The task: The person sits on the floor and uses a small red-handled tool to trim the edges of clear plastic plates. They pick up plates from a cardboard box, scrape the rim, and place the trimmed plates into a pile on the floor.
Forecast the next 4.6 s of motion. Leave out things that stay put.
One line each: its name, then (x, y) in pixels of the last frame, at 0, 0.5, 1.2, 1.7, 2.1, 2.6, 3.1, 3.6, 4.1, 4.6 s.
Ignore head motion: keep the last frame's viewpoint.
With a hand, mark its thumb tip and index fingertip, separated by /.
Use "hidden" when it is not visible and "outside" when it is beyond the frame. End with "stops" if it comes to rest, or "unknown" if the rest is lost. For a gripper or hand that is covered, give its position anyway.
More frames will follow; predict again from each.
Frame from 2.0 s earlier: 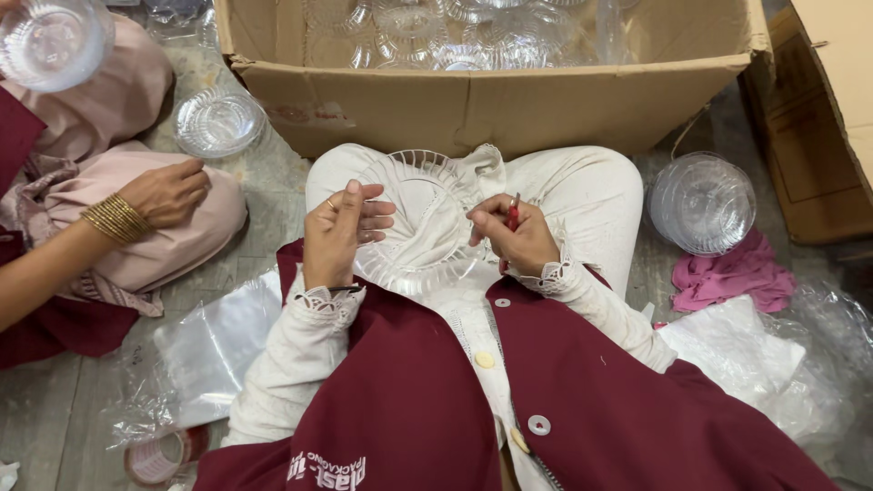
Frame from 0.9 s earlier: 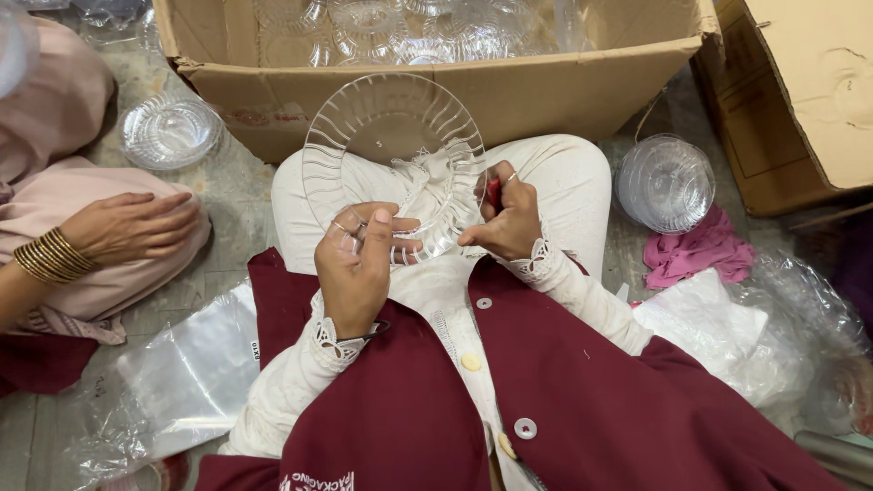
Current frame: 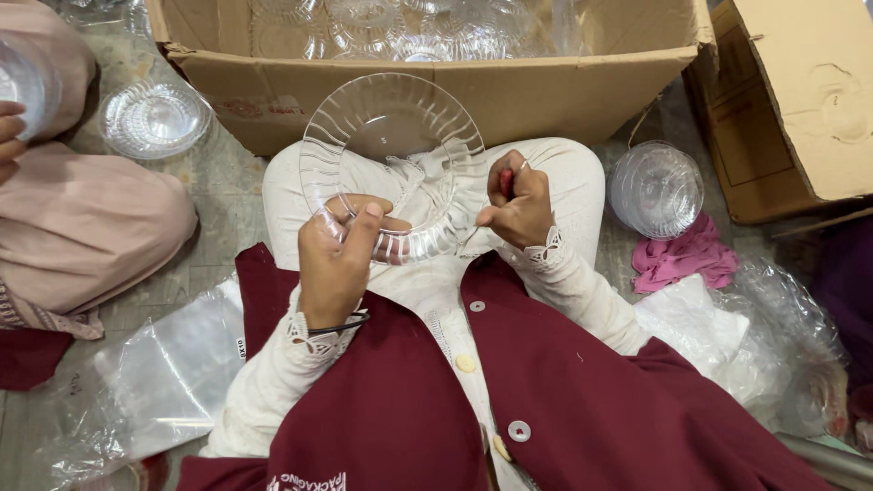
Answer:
small red-handled knife: (506, 183) (491, 193) (482, 192) (474, 188) (529, 189) (656, 114) (618, 31) (619, 13) (541, 39) (525, 28)
clear ribbed plastic plate: (393, 166) (393, 170) (385, 154) (381, 147) (422, 168) (494, 245) stops
left hand: (372, 207)/(385, 209) (372, 207)/(387, 209) (375, 197)/(387, 196) (379, 191)/(388, 188) (409, 191)/(412, 189) (388, 98)/(371, 72) (427, 68)/(409, 44) (455, 74)/(437, 43) (462, 45)/(440, 18) outside
right hand: (477, 223)/(503, 190) (477, 227)/(487, 202) (459, 219)/(482, 197) (450, 211)/(471, 191) (499, 192)/(520, 192) (618, 108)/(645, 115) (539, 69)/outside (549, 9)/outside (475, 78)/(478, 7) (473, 24)/outside

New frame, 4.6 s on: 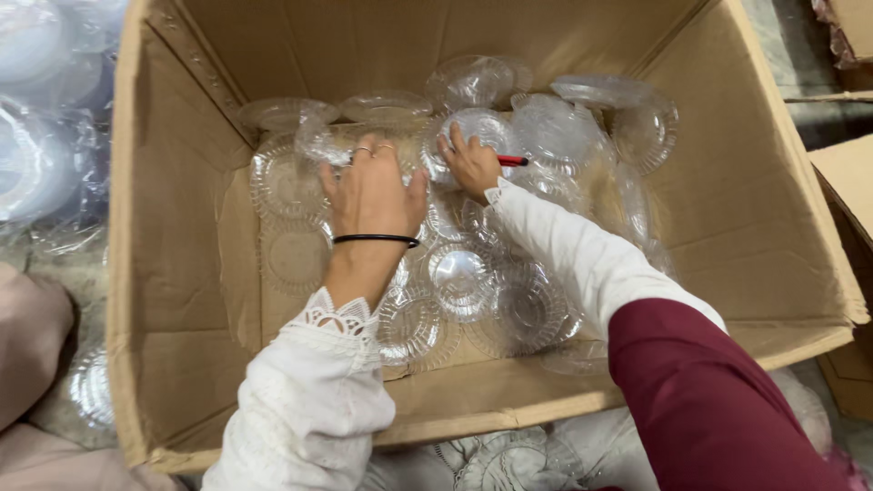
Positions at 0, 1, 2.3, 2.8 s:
small red-handled knife: (510, 161) (598, 104) (532, 138) (515, 161)
stack of clear plastic plates: (468, 147) (535, 99) (492, 135) (494, 175)
left hand: (423, 178)/(390, 154) (464, 150)/(423, 138) (435, 120)/(434, 140) (438, 142)/(449, 166)
right hand: (453, 157)/(438, 128) (556, 86)/(560, 71) (511, 146)/(520, 111) (515, 159)/(508, 126)

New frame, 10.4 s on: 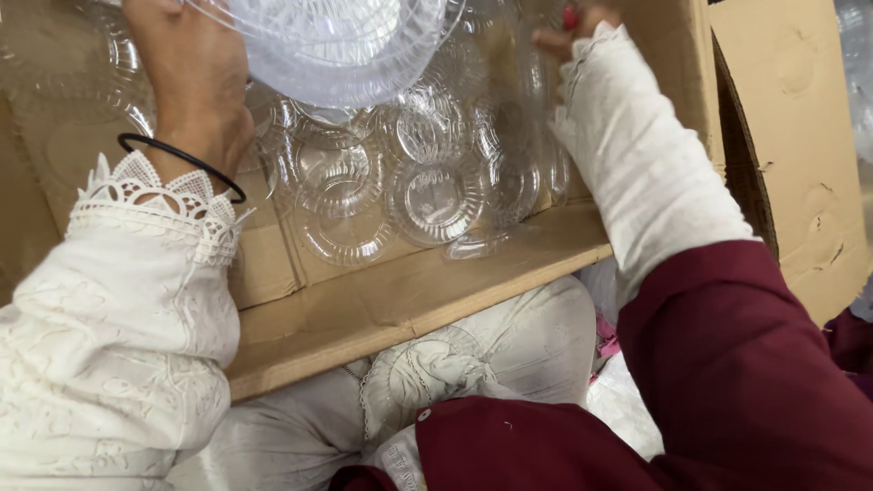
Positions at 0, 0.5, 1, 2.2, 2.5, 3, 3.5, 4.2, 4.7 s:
small red-handled knife: (570, 18) (590, 22) (568, 17) outside outside outside outside (618, 152) (306, 286)
stack of clear plastic plates: (341, 20) (339, 7) outside outside outside outside outside (186, 148) (201, 338)
small clear plastic plate: hidden (552, 59) (517, 60) (553, 14) outside (498, 29) hidden hidden hidden
left hand: outside/(205, 13) outside/(212, 5) outside outside outside outside outside outside (137, 342)/(109, 301)
right hand: (535, 61)/(558, 48) (549, 45)/(570, 44) (536, 47)/(559, 44) (562, 6)/outside outside outside (478, 1)/outside (396, 241)/(400, 228) (277, 308)/(232, 325)

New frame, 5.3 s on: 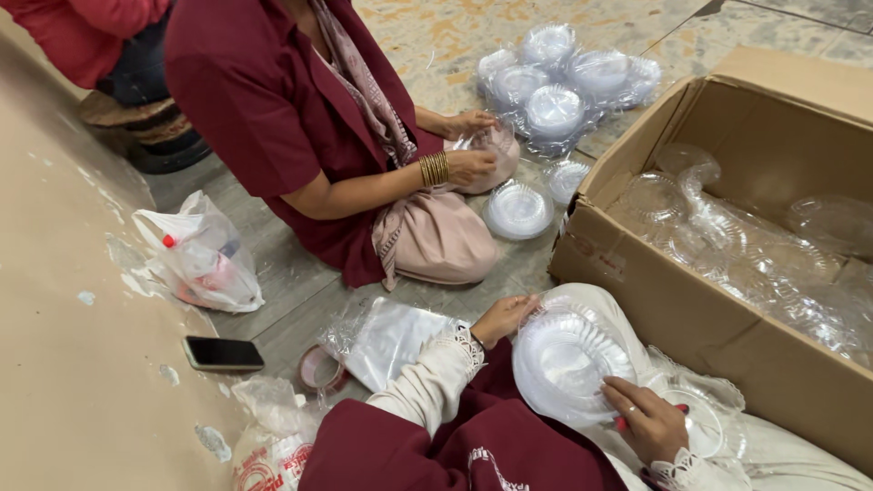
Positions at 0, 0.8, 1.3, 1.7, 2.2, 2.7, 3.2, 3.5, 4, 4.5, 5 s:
small red-handled knife: (628, 421) hidden hidden (639, 433) (621, 427) (658, 393) (737, 402) (716, 297) (667, 299) (697, 309) (696, 325)
stack of clear plastic plates: (573, 364) (598, 379) (591, 374) (576, 368) (568, 369) (569, 365) (562, 364) stops
clear ribbed plastic plate: hidden hidden (547, 301) (509, 261) (539, 273) (536, 289) (528, 268) (575, 290) (586, 320) (605, 304) (617, 300)
left hand: (538, 295)/(546, 310) (542, 300)/(545, 311) (511, 283)/(521, 294) (476, 251)/(486, 259) (498, 247)/(509, 256) (522, 273)/(534, 284) (509, 254)/(522, 265) (530, 247)/(535, 264) (552, 254)/(551, 280) (546, 247)/(563, 265) (571, 274)/(585, 274)
right hand: (623, 411)/(610, 383) (703, 440)/(684, 422) (663, 431)/(649, 412) (632, 421)/(616, 392) (625, 428)/(597, 396) (621, 387)/(648, 367) (754, 335)/(733, 307) (662, 288)/(675, 263) (632, 291)/(622, 287) (667, 285)/(654, 282) (689, 289)/(677, 288)

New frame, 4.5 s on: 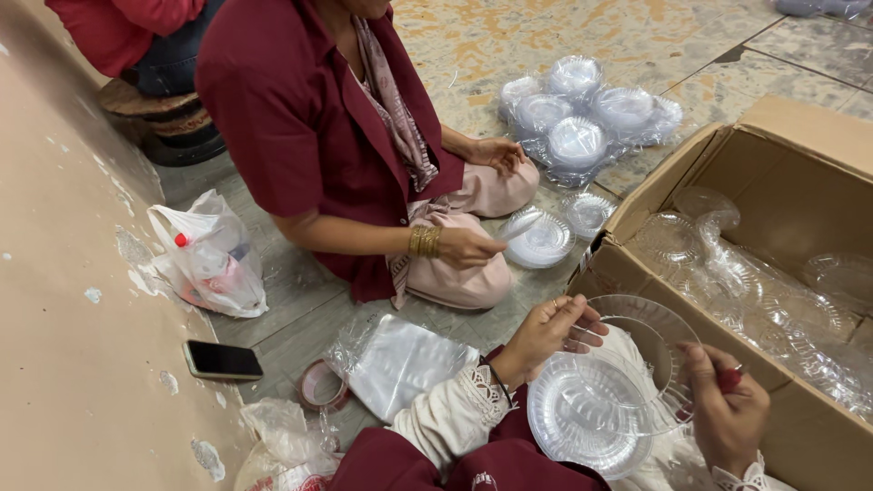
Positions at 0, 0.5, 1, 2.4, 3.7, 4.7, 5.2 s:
small red-handled knife: (728, 381) (727, 399) (726, 418) hidden (782, 460) (758, 454) (761, 454)
clear ribbed plastic plate: (633, 364) (646, 361) (607, 358) (618, 367) (688, 390) (659, 385) (667, 388)
left hand: (577, 300)/(592, 318) (602, 330)/(614, 331) (570, 331)/(580, 342) (591, 380)/(598, 375) (574, 340)/(548, 311) (616, 378)/(632, 377) (631, 391)/(640, 379)
right hand: (699, 353)/(684, 347) (721, 360)/(707, 356) (701, 389)/(684, 392) (739, 443)/(710, 430) (754, 434)/(747, 440) (728, 437)/(720, 439) (731, 439)/(724, 439)

